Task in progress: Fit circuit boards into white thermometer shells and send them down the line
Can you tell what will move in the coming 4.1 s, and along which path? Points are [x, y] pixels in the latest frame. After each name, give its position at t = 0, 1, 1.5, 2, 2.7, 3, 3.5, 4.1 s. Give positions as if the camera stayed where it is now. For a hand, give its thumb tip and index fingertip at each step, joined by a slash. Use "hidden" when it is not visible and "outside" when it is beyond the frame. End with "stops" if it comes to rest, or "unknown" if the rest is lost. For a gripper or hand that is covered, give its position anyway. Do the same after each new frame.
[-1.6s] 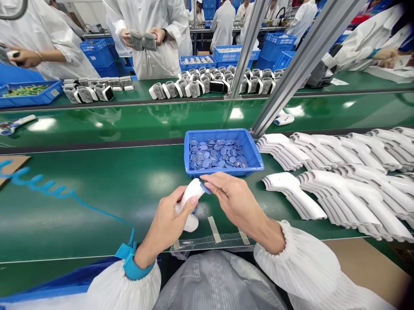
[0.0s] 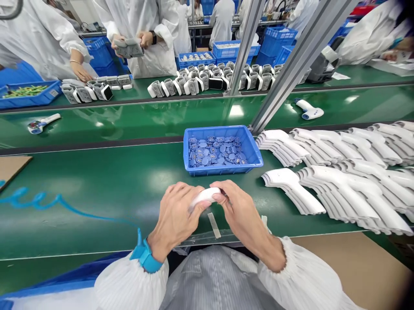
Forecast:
white thermometer with blue trim: [204, 197] [179, 211] [139, 162] [192, 133] stops
clear plastic film scrap: hidden [230, 190] [230, 190] [224, 183] [229, 189] [232, 226] hidden hidden
left hand: [204, 197]/[201, 196] [171, 176]/[172, 195] [132, 150]/[120, 160] [149, 135]/[148, 141] [155, 153]/[152, 153] [156, 155]/[153, 155] [157, 156]/[155, 157] [159, 157]/[157, 158]
right hand: [217, 191]/[211, 191] [177, 218]/[183, 219] [234, 195]/[232, 189] [230, 183]/[230, 184] [236, 194]/[234, 184] [238, 220]/[237, 226] [221, 228]/[211, 220] [222, 262]/[216, 258]

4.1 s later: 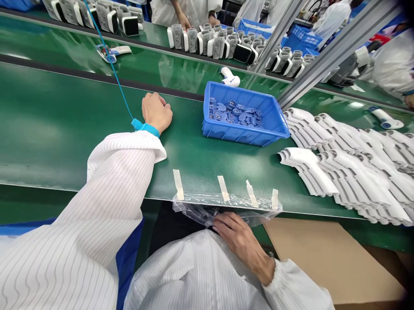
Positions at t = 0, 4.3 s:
thermometer body with circuit board: [112, 53] [217, 174]
left hand: [167, 108]/[166, 107] [216, 181]/[210, 177]

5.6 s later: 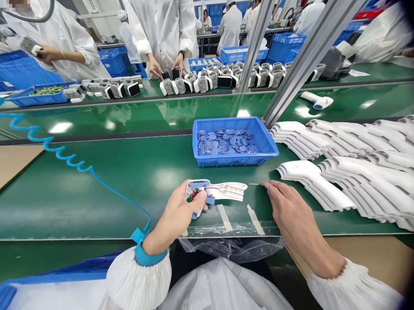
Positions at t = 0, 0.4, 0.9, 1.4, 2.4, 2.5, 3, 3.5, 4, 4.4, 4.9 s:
thermometer body with circuit board: [212, 193] [219, 200] [223, 203] [219, 201] [216, 200] [215, 203] [205, 196] [205, 202] [189, 187] [185, 181] [184, 182]
white thermometer shell half: [312, 177] [312, 177] [309, 175] [303, 177] [219, 206] [218, 209] [200, 204] [193, 202] [169, 179] [166, 172] [182, 181]
left hand: [208, 190]/[206, 190] [213, 197]/[214, 194] [226, 203]/[217, 202] [225, 202]/[213, 198] [216, 209]/[212, 190] [217, 210]/[212, 193] [214, 210]/[218, 204] [217, 210]/[217, 202] [200, 192]/[199, 190] [194, 188]/[189, 189] [172, 188]/[173, 183]
right hand: [271, 192]/[263, 184] [296, 181]/[299, 178] [312, 187]/[325, 184] [305, 193]/[314, 180] [223, 210]/[222, 214] [224, 209]/[225, 218] [193, 178]/[209, 196] [204, 169]/[214, 194] [183, 157]/[193, 179] [182, 153]/[187, 176] [211, 154]/[214, 153]

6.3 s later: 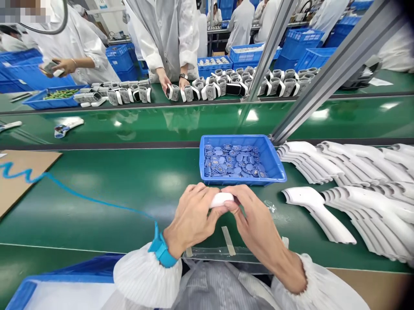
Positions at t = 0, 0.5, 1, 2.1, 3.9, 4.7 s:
thermometer body with circuit board: [221, 200] [214, 218] [227, 236] [213, 227] [221, 131] [221, 131]
white thermometer shell half: [221, 201] [217, 213] [218, 224] [207, 220] hidden hidden
thermometer body with circuit board: [68, 127] [68, 127] [68, 127] [68, 127] hidden [256, 240]
left hand: [224, 203]/[218, 201] [205, 187]/[199, 206] [207, 189]/[201, 211] [191, 180]/[194, 200] unknown
right hand: [231, 198]/[223, 194] [216, 217]/[212, 213] [216, 226]/[213, 218] [209, 230]/[205, 225] [236, 192]/[221, 193] [249, 223]/[244, 226]

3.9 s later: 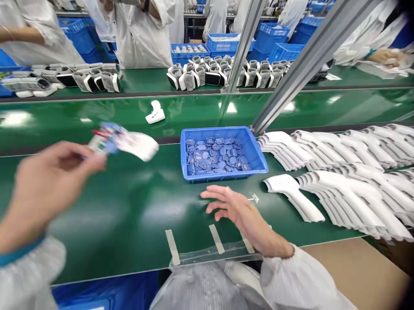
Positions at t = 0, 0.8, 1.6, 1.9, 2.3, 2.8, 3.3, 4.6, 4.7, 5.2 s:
white thermometer shell half: [293, 190] [293, 190] [292, 188] [294, 186] [218, 223] [227, 233] [217, 236] [212, 248] [210, 250] hidden
right hand: [223, 192]/[207, 194] [238, 224]/[233, 226] [292, 197]/[302, 193] [292, 201]/[301, 191] [232, 229]/[231, 215] [228, 249]/[225, 242] [228, 249]/[222, 243] [212, 277]/[208, 251] [212, 278]/[210, 254] [194, 211]/[208, 236]

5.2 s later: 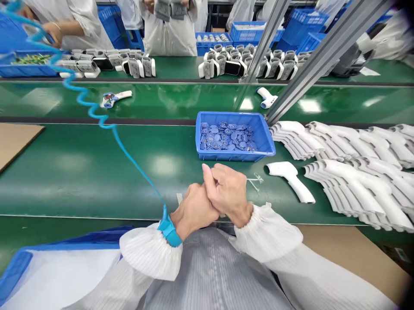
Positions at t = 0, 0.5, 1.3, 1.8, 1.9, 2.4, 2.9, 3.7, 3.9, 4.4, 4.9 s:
thermometer body with circuit board: hidden hidden [184, 178] [185, 167] [189, 165] [203, 171] [209, 172] [202, 190] [193, 191] [172, 178] [153, 85]
white thermometer shell half: hidden hidden [184, 180] [186, 169] [189, 165] [203, 171] [209, 172] [202, 189] [194, 191] [172, 178] [153, 85]
thermometer body with circuit board: [115, 98] [115, 98] [115, 98] [115, 98] [115, 98] [115, 98] [115, 98] [115, 98] [115, 98] [115, 98] [197, 95]
small blue end cap: hidden hidden hidden [213, 133] [208, 141] [215, 156] [219, 177] [226, 209] [216, 198] [198, 176] hidden
right hand: [204, 170]/[213, 191] [209, 167]/[217, 189] [218, 141]/[215, 144] [213, 135]/[208, 138] [211, 142]/[204, 144] [219, 159]/[211, 153] [218, 166]/[209, 158] [208, 190]/[204, 203] [198, 192]/[197, 208] [215, 169]/[210, 161] [196, 108]/[198, 106]

